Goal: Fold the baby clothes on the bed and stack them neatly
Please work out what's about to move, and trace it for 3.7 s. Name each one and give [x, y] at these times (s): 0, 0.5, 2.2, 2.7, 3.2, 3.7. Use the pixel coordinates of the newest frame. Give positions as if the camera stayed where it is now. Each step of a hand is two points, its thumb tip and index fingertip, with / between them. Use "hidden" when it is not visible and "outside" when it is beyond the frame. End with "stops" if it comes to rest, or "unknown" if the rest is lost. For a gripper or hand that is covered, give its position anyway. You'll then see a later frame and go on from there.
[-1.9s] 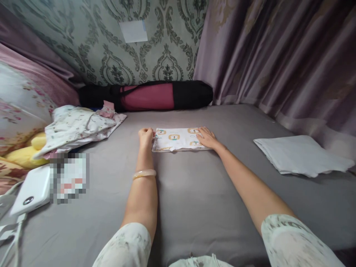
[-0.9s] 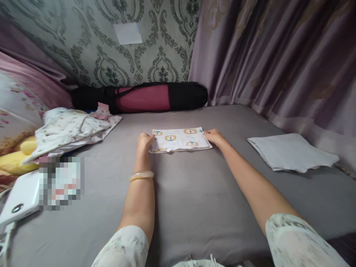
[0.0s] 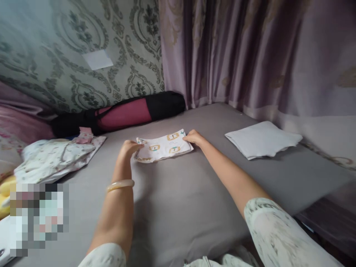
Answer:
folded white lion-print baby garment: [163, 148] [204, 142] [262, 137] stops
left hand: [144, 147]/[140, 148] [188, 135]/[183, 138] [246, 146]/[235, 137] [240, 147]/[240, 141] [247, 146]/[243, 142] [250, 149]/[249, 141]

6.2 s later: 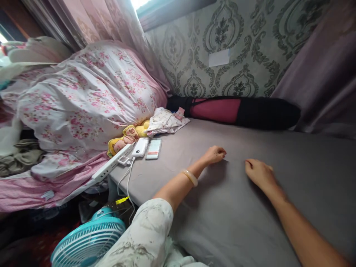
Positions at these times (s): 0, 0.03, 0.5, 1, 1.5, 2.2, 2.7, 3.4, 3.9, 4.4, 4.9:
white long-sleeved baby shirt with small print: [163, 121] [163, 121] [163, 121] [163, 121] [163, 121] [179, 124] [200, 136] [227, 143] [244, 158] [243, 164] [241, 161]
left hand: [221, 154]/[225, 154] [219, 152]/[223, 152] [157, 126]/[159, 124] [151, 131]/[151, 129] [153, 124]/[152, 124] [188, 119]/[190, 115] [224, 136]/[226, 127] [227, 137]/[232, 121] [238, 141]/[239, 131] [236, 148]/[234, 147] [226, 137]/[224, 135]
right hand: [242, 159]/[245, 155] [242, 159]/[245, 155] [232, 159]/[228, 158] [232, 159]/[228, 158] [232, 159]/[228, 159] [232, 160]/[228, 159] [229, 158]/[225, 157] [240, 153]/[237, 153] [269, 142]/[261, 146] [260, 156]/[260, 159] [261, 149]/[259, 158]

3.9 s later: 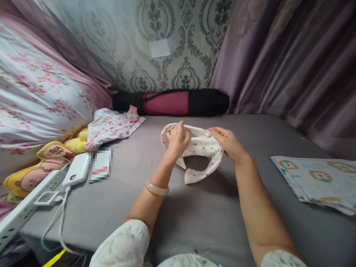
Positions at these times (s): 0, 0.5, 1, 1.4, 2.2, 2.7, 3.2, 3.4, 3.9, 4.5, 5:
white long-sleeved baby shirt with small print: [196, 147] [197, 152] [194, 150] [194, 149] [199, 151] [199, 151] [195, 145] [193, 138] [188, 132] [196, 130] [198, 135]
left hand: [188, 133]/[187, 123] [189, 139]/[187, 138] [176, 131]/[175, 129] [173, 149]/[173, 143] [183, 139]/[182, 136] [183, 135]/[180, 136] [177, 128]/[173, 134] [173, 119]/[170, 121] [162, 102]/[163, 108] [172, 102]/[170, 106] [180, 106]/[177, 109]
right hand: [208, 130]/[205, 134] [205, 143]/[207, 145] [205, 137]/[206, 144] [206, 135]/[207, 142] [218, 140]/[216, 139] [217, 138]/[215, 138] [216, 131]/[216, 133] [219, 123]/[217, 124] [226, 109]/[220, 112] [230, 106]/[225, 109] [232, 108]/[228, 110]

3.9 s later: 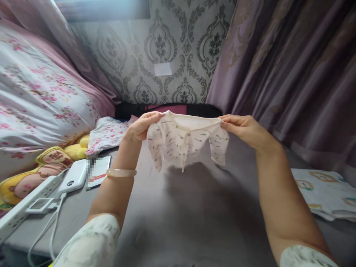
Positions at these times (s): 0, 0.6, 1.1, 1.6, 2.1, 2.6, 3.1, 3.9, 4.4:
white long-sleeved baby shirt with small print: [187, 141] [193, 139] [195, 143] [196, 142] [193, 146] [193, 172] [192, 177] [185, 165] [185, 163]
left hand: [166, 115]/[166, 119] [174, 115]/[172, 118] [181, 119]/[178, 121] [175, 114]/[175, 118] [165, 122]/[166, 119] [176, 139]/[173, 141] [174, 150]/[175, 149] [174, 138]/[174, 139] [181, 141]/[181, 139]
right hand: [219, 122]/[214, 125] [222, 120]/[218, 122] [223, 122]/[220, 123] [223, 114]/[221, 118] [228, 124]/[224, 123] [210, 138]/[210, 140] [206, 150]/[206, 152] [201, 141]/[201, 143] [209, 137]/[207, 145]

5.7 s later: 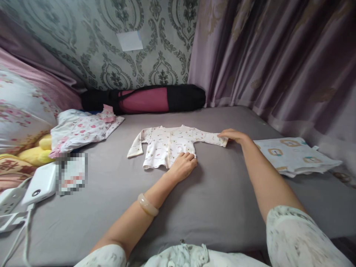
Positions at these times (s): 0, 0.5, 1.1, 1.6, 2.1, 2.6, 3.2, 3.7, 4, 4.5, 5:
left hand: [197, 165]/[194, 164] [197, 158]/[196, 161] [200, 167]/[199, 164] [200, 160]/[199, 162] [205, 167]/[203, 167] [201, 170]/[204, 167] [138, 154]/[140, 151] [137, 154]/[139, 152] [137, 151]/[138, 152] [118, 132]/[117, 137] [118, 136]/[119, 140]
right hand: [217, 136]/[219, 137] [222, 124]/[221, 125] [219, 129]/[217, 129] [195, 128]/[194, 128] [197, 127]/[195, 127] [181, 142]/[184, 134] [179, 141]/[182, 134] [159, 136]/[161, 136] [155, 134]/[157, 132] [152, 134]/[157, 129] unknown

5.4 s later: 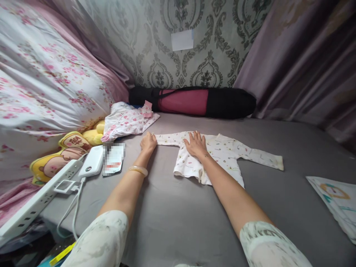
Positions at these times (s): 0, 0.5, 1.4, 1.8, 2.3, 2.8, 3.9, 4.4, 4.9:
left hand: [154, 136]/[153, 136] [171, 140]/[169, 136] [180, 177]/[177, 167] [179, 170]/[179, 168] [177, 168]/[179, 163] [172, 170]/[175, 167] [196, 180]/[202, 170] [193, 176]/[201, 170] [204, 179]/[204, 179]
right hand: [185, 139]/[190, 133] [185, 139]/[190, 133] [239, 177]/[237, 168] [243, 192]/[237, 174] [243, 188]/[239, 176] [248, 191]/[238, 178] [216, 171]/[214, 160] [213, 179]/[207, 178] [215, 172]/[212, 174]

